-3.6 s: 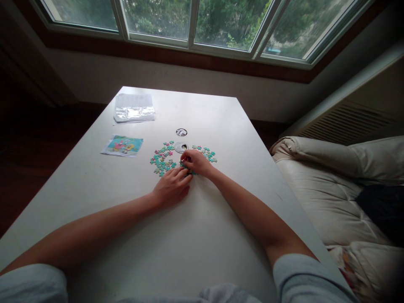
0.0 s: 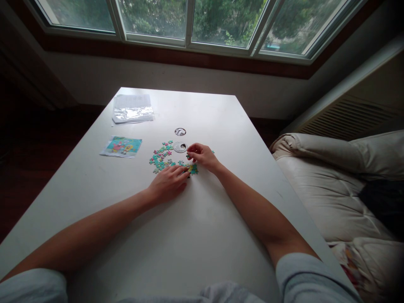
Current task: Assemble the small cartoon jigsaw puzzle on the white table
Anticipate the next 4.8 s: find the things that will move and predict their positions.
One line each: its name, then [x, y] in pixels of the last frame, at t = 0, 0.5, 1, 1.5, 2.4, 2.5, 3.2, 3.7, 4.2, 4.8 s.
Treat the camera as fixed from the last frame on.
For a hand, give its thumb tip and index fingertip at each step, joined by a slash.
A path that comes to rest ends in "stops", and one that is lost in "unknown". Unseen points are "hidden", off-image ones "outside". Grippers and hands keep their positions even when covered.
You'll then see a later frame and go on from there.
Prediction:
small pink and teal jigsaw piece: hidden hidden hidden hidden hidden hidden [167, 155] [176, 156] stops
left hand: [184, 182]/[190, 175] [185, 183]/[191, 175] [185, 182]/[191, 175] [185, 182]/[191, 175] [165, 155]/[166, 153] [167, 156]/[167, 154] [165, 157]/[166, 156] [175, 157]/[174, 157] [178, 160]/[177, 160] [178, 159]/[175, 155]
right hand: [187, 154]/[188, 152] [186, 161]/[185, 160] [186, 161]/[185, 160] [185, 160]/[185, 160] [188, 157]/[187, 159] [189, 157]/[188, 159] [189, 157]/[188, 158] [180, 161]/[181, 162] stops

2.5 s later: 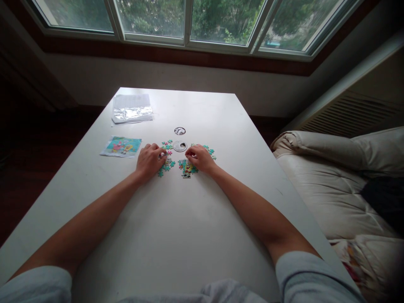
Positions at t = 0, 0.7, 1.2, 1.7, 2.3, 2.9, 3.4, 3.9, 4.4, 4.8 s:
small pink and teal jigsaw piece: hidden [166, 155] [175, 155] [178, 157] [176, 156] [178, 157] [179, 165] [180, 166] stops
left hand: [166, 156]/[167, 154] [164, 156]/[166, 156] [174, 156]/[173, 156] [177, 159]/[176, 159] [177, 158]/[174, 154] [177, 159]/[176, 156] [178, 167]/[179, 166] [178, 168]/[180, 168] [179, 170]/[180, 171] [180, 170]/[182, 171]
right hand: [188, 156]/[187, 158] [188, 156]/[188, 157] [180, 160]/[180, 161] [180, 157]/[180, 159] [178, 160]/[179, 162] [180, 158]/[182, 160] [186, 161]/[189, 162] [186, 166]/[189, 165] stops

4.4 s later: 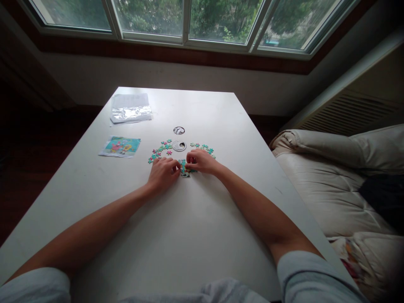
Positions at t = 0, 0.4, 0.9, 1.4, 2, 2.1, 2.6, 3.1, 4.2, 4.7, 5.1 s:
small colorful jigsaw piece: hidden hidden hidden hidden hidden [170, 158] [169, 157] [174, 160] [181, 166] stops
left hand: [179, 170]/[180, 171] [180, 171]/[182, 171] [181, 177]/[183, 173] [167, 162]/[167, 160] [169, 161]/[171, 159] [169, 161]/[171, 159] [168, 160]/[169, 160] [171, 161]/[175, 160] [180, 167]/[182, 166] stops

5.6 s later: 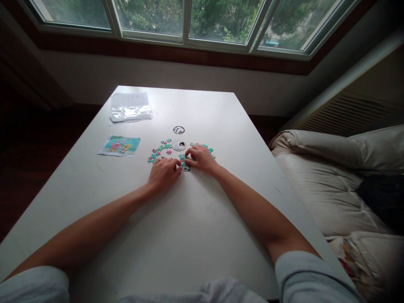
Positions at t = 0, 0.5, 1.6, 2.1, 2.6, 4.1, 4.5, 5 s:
left hand: [179, 168]/[180, 168] [177, 170]/[178, 169] [181, 170]/[182, 166] [182, 174]/[185, 174] [182, 178]/[183, 177] [170, 154]/[171, 141] [169, 154]/[172, 148] [180, 174]/[188, 169]
right hand: [185, 160]/[187, 158] [185, 160]/[187, 158] [185, 160]/[187, 158] [186, 160]/[187, 158] [186, 160]/[187, 159] [205, 145]/[201, 142] [206, 157]/[205, 156] [205, 159]/[205, 157]

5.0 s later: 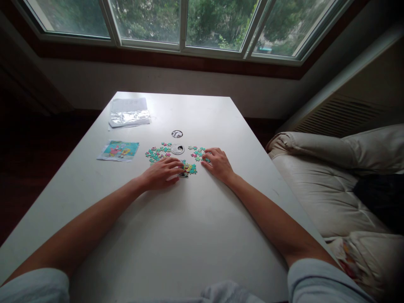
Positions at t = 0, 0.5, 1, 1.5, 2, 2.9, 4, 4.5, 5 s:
partly assembled cartoon puzzle section: [187, 169] [188, 169] [177, 167] stops
small teal jigsaw piece: [204, 160] [201, 161] [190, 158] [179, 153] [179, 156] [180, 159] hidden hidden hidden
small turquoise jigsaw piece: hidden hidden hidden [168, 143] [168, 143] [168, 143] [166, 144] [167, 143] [176, 154]
left hand: [178, 178]/[186, 173] [180, 183]/[189, 175] [179, 182]/[188, 176] [178, 177]/[186, 174] [178, 176]/[186, 174] [178, 176]/[186, 175] [172, 175]/[176, 177] stops
right hand: [202, 162]/[202, 160] [201, 163]/[201, 164] [192, 159]/[189, 158] [181, 156]/[176, 153] [181, 156]/[177, 156] [181, 158]/[180, 158] [168, 144]/[165, 143] [168, 143]/[166, 142] [180, 155]/[177, 155]

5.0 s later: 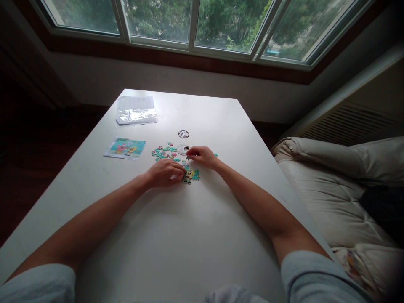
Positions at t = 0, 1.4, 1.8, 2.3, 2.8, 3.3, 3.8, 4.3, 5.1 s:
left hand: [182, 176]/[185, 179] [183, 177]/[186, 180] [183, 178]/[187, 179] [184, 181]/[191, 178] [184, 175]/[189, 175] [181, 168]/[184, 169] [183, 176]/[187, 176] [183, 175]/[189, 176] [168, 155]/[169, 155]
right hand: [190, 157]/[187, 156] [189, 161]/[188, 163] [203, 151]/[201, 152] [212, 154]/[208, 154] [203, 158]/[201, 158] [200, 159]/[201, 157] [202, 158]/[201, 156] stops

